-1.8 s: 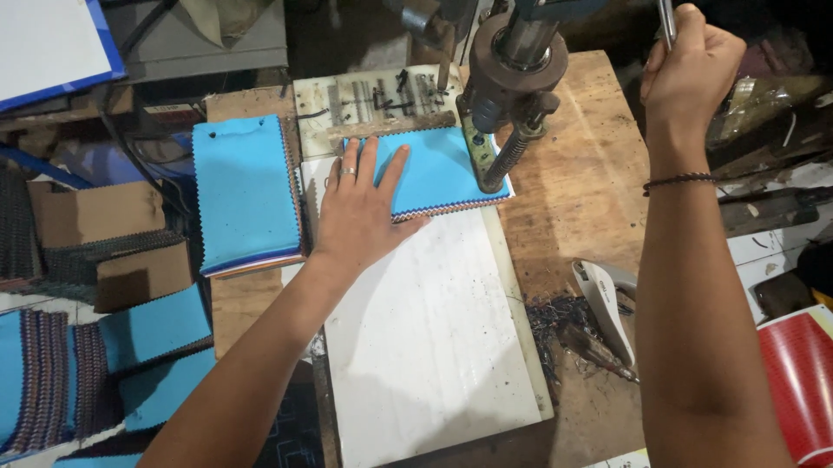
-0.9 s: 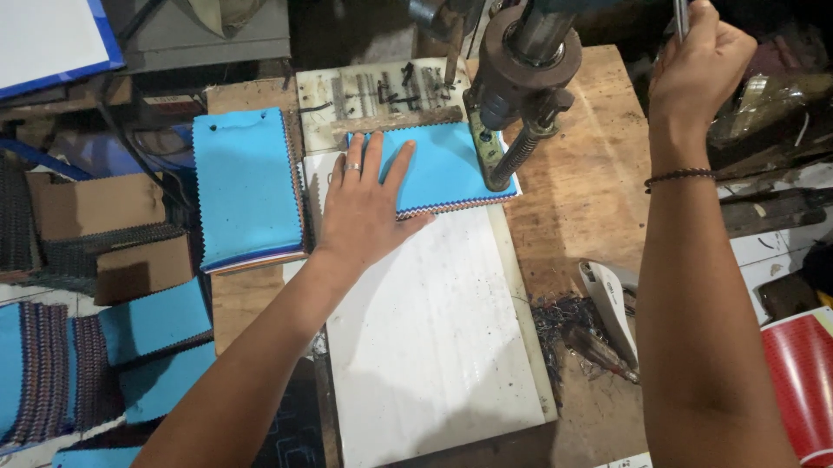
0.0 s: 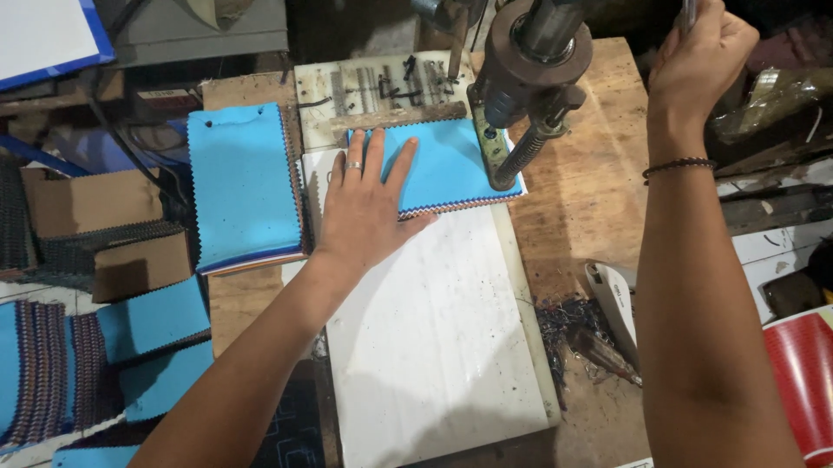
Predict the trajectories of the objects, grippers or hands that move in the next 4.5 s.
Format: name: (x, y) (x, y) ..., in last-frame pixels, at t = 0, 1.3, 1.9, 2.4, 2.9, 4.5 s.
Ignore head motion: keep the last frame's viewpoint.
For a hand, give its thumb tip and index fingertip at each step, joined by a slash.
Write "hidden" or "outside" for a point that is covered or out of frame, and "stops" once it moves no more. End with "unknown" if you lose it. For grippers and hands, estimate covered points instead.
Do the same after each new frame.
drill press lever with red knob: (689, 13) (679, 19) (675, 18) (669, 11) outside (698, 16)
left hand: (436, 216)/(411, 139) (436, 215)/(412, 139) (438, 214)/(412, 138) (440, 221)/(420, 136) (447, 221)/(435, 155) (390, 205)/(410, 179)
right hand: outside/(705, 57) outside/(679, 56) outside/(672, 47) outside/(685, 35) outside/(672, 24) outside

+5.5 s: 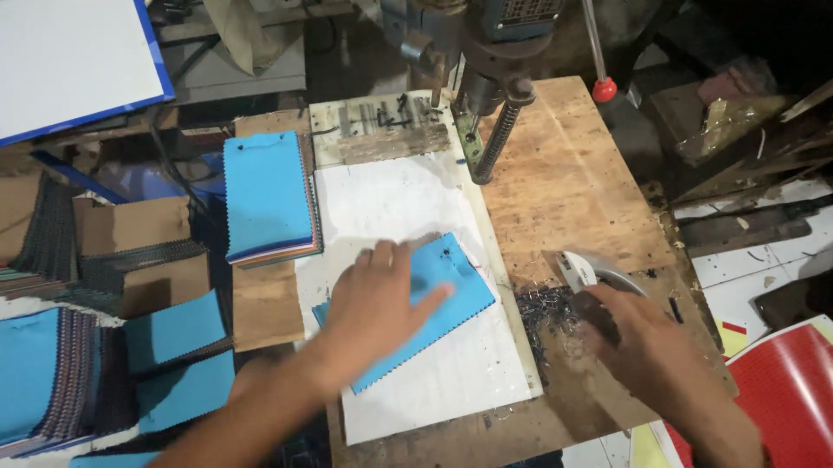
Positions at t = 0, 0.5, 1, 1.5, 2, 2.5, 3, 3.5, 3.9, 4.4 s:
screwdriver with dark red handle: (612, 335) (576, 340) (516, 352) (498, 335) (477, 320) (481, 329) (482, 327) (475, 337) (471, 335) (564, 391)
left hand: (451, 292)/(411, 256) (462, 295)/(423, 258) (460, 288)/(438, 251) (463, 292)/(440, 252) (460, 287)/(432, 249) (463, 288)/(450, 254) (458, 291)/(451, 255) (453, 289)/(437, 249) (450, 291)/(442, 250) (453, 291)/(449, 253)
right hand: (590, 337)/(589, 292) (608, 433)/(644, 366) (594, 413)/(566, 371) (530, 386)/(534, 346) (503, 351)/(501, 324) (511, 376)/(505, 348) (506, 385)/(508, 349) (500, 402)/(499, 364) (496, 433)/(496, 364) (548, 379)/(549, 362)

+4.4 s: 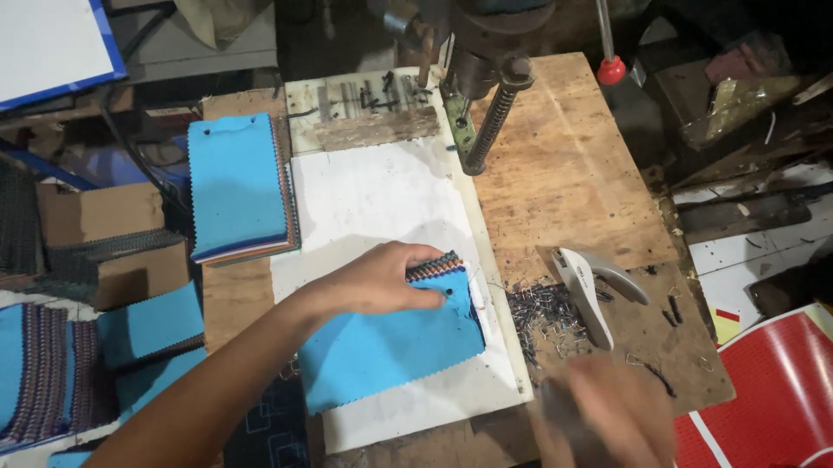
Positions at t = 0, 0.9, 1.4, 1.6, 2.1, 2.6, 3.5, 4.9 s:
blue and green fabric swatch stack with binder clips: (391, 333) (388, 343) (387, 344) (388, 345) (407, 347) (402, 288) (398, 326) (400, 327)
screwdriver with dark red handle: (560, 406) hidden hidden hidden hidden (548, 324) stops
left hand: (442, 301)/(439, 255) (449, 319)/(446, 246) (451, 324)/(450, 248) (452, 322)/(449, 244) (378, 359)/(352, 302) (351, 320)/(352, 309) (345, 399)/(310, 365) (324, 342)/(308, 340)
right hand: (543, 401)/(546, 384) (437, 305)/(451, 235) (445, 313)/(457, 241) (447, 312)/(457, 245) (474, 304)/(472, 245) (468, 318)/(471, 302) (325, 308)/(339, 298) (465, 285)/(482, 286)

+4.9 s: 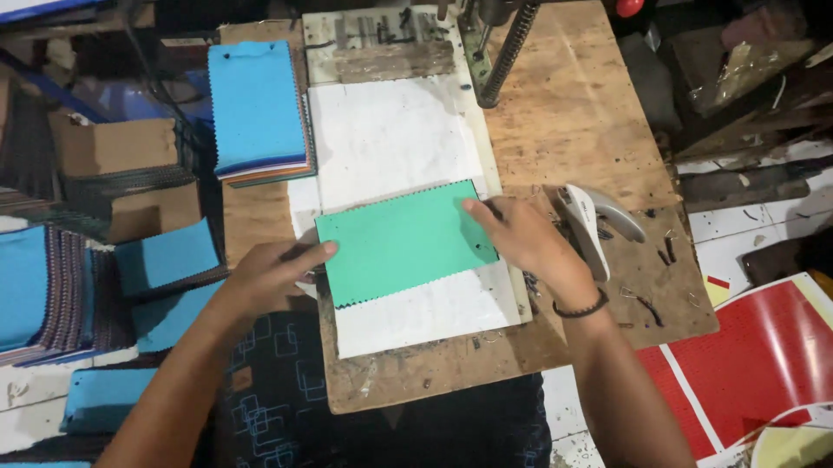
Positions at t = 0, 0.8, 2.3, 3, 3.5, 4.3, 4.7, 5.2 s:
blue and green fabric swatch stack with binder clips: (407, 243) (399, 244) (421, 103) stops
left hand: (340, 243)/(321, 254) (327, 243)/(313, 246) (360, 82)/(340, 89) (364, 84)/(337, 87) (401, 141)/(376, 99) (377, 150)/(366, 111) stops
right hand: (471, 206)/(486, 215) (451, 201)/(474, 185) (498, 89)/(495, 87) (483, 82)/(481, 85) (494, 89)/(491, 93) (491, 85)/(491, 92) (508, 119)/(514, 93) (490, 135)/(505, 101)

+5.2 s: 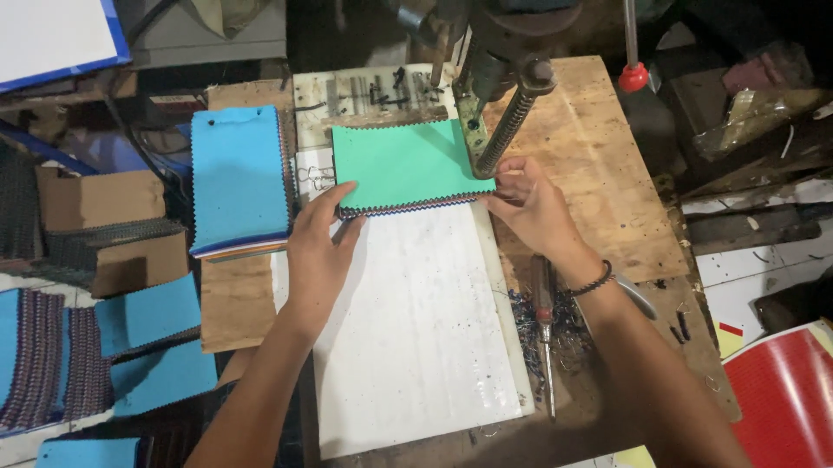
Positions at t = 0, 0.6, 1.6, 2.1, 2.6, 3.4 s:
left hand: (361, 219)/(351, 182) (362, 218)/(351, 182) (365, 221)/(351, 186) (370, 221)/(356, 189) (369, 222)/(353, 188) (400, 220)/(395, 154)
right hand: (484, 202)/(500, 167) (485, 203)/(496, 172) (494, 162)/(491, 158) (474, 133)/(471, 114) (474, 121)/(469, 116) (485, 208)/(489, 191)

